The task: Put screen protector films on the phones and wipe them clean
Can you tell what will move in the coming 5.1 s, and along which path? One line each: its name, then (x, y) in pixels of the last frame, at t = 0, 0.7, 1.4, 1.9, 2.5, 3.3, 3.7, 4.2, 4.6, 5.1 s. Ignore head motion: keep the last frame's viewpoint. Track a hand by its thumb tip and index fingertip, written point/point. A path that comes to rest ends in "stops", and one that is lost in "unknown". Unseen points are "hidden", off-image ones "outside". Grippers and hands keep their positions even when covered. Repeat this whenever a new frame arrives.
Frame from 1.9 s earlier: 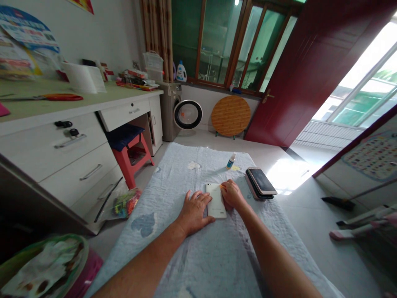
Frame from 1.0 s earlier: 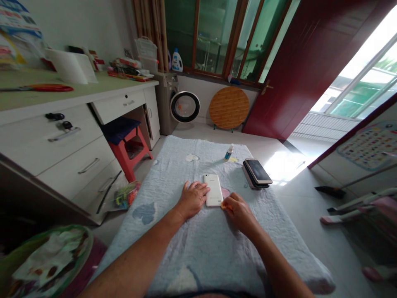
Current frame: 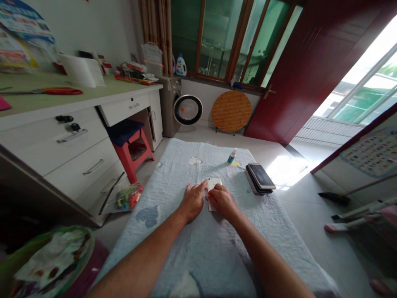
white smartphone: (214, 191) (215, 195) (216, 196) (217, 195) (217, 194) (215, 192) (215, 188) (215, 189) (213, 184) (221, 180)
orange cleaning cloth: (208, 196) (217, 183) (218, 189) (230, 180) (235, 184) (242, 190) stops
left hand: (200, 199)/(209, 183) (218, 214)/(214, 193) (218, 215)/(212, 191) (217, 215)/(213, 191) (216, 213)/(213, 192) (219, 210)/(214, 193) (217, 207)/(214, 192) (218, 207)/(216, 193) (218, 206)/(217, 194) (216, 206)/(218, 189)
right hand: (209, 196)/(207, 199) (216, 182)/(215, 186) (218, 189)/(215, 193) (231, 179)/(229, 177) (235, 183)/(235, 184) (221, 191)/(223, 184) (218, 186)/(215, 184) (218, 185)/(216, 184) (213, 187)/(212, 180) (218, 187)/(219, 176)

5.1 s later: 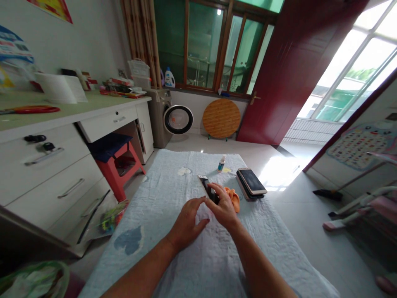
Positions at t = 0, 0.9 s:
white smartphone: (209, 190) (248, 179)
left hand: (205, 218)/(206, 199) (216, 217)/(217, 201)
right hand: (206, 198)/(206, 186) (247, 182)/(249, 177)

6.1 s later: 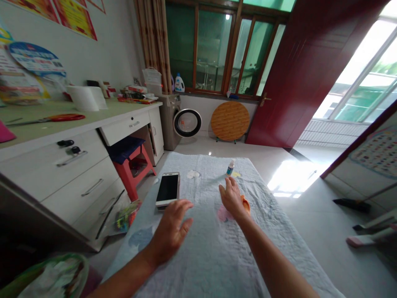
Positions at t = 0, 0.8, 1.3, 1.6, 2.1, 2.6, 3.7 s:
orange cleaning cloth: (246, 204) (245, 208) (247, 204) (247, 205) (237, 199) (236, 197) (244, 204)
gold-framed smartphone: hidden hidden hidden hidden hidden (180, 192) (201, 197)
left hand: (189, 218)/(193, 206) (208, 236)/(209, 214) (211, 233)/(211, 212) (210, 236)/(210, 214) (183, 196)/(181, 186) unknown
right hand: (221, 186)/(223, 179) (231, 187)/(235, 180) (233, 185)/(236, 178) (235, 184)/(238, 179) (237, 199)/(235, 200) (238, 201)/(235, 196) (198, 209)/(202, 194)

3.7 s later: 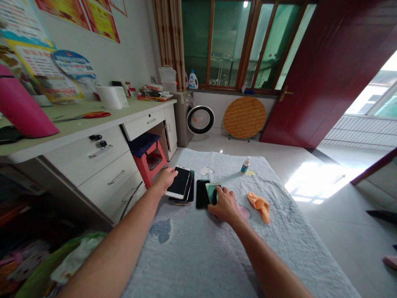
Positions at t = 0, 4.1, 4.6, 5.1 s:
gold-framed smartphone: (214, 195) (185, 183) stops
left hand: (180, 172)/(180, 174) (181, 207)/(175, 172) (183, 207)/(175, 172) (175, 173)/(184, 172)
right hand: (211, 206)/(215, 191) (194, 165)/(188, 168) (193, 166)/(188, 169) unknown

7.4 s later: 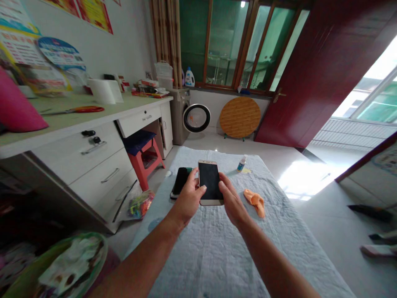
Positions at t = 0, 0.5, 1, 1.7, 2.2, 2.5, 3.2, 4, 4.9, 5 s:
orange cleaning cloth: (255, 201) (248, 194) (235, 193) (222, 207) (231, 195) (230, 200) (231, 194) (223, 185) (228, 185) (232, 184)
gold-framed smartphone: (210, 182) (225, 200) (223, 204) (223, 203) (227, 205) stops
left hand: (207, 185)/(200, 167) (223, 205)/(218, 186) (218, 209)/(220, 192) (227, 228)/(221, 196) (231, 227)/(223, 203) stops
right hand: (220, 183)/(216, 173) (247, 194)/(248, 195) (236, 195)/(234, 193) (223, 206)/(222, 212) (233, 196)/(229, 196) (233, 205)/(226, 205) (234, 196)/(229, 197) (225, 184)/(222, 186) (232, 185)/(227, 187) (233, 184)/(230, 187)

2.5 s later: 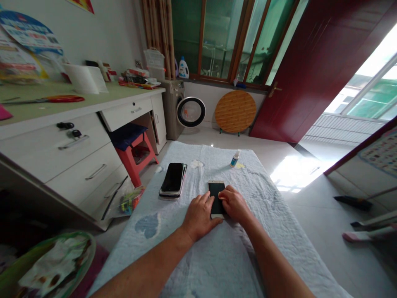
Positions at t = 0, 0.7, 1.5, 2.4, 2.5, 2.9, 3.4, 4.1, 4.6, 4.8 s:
orange cleaning cloth: (221, 195) (223, 190) (215, 180) (221, 180) (224, 180) (208, 182) (218, 179) (212, 210) (211, 188) (210, 181)
left hand: (223, 221)/(216, 199) (222, 219)/(216, 199) (222, 219)/(215, 199) (222, 219)/(215, 198) (222, 219)/(215, 198) (222, 219)/(216, 199) (223, 219)/(216, 196) (219, 215)/(211, 188) (221, 217)/(214, 196) (222, 218)/(215, 197)
right hand: (225, 200)/(218, 201) (226, 191)/(221, 192) (218, 179)/(214, 181) (224, 180)/(219, 182) (226, 180)/(222, 182) (210, 179)/(206, 183) (221, 179)/(217, 181) (218, 211)/(212, 217) (216, 189)/(211, 190) (214, 182)/(209, 182)

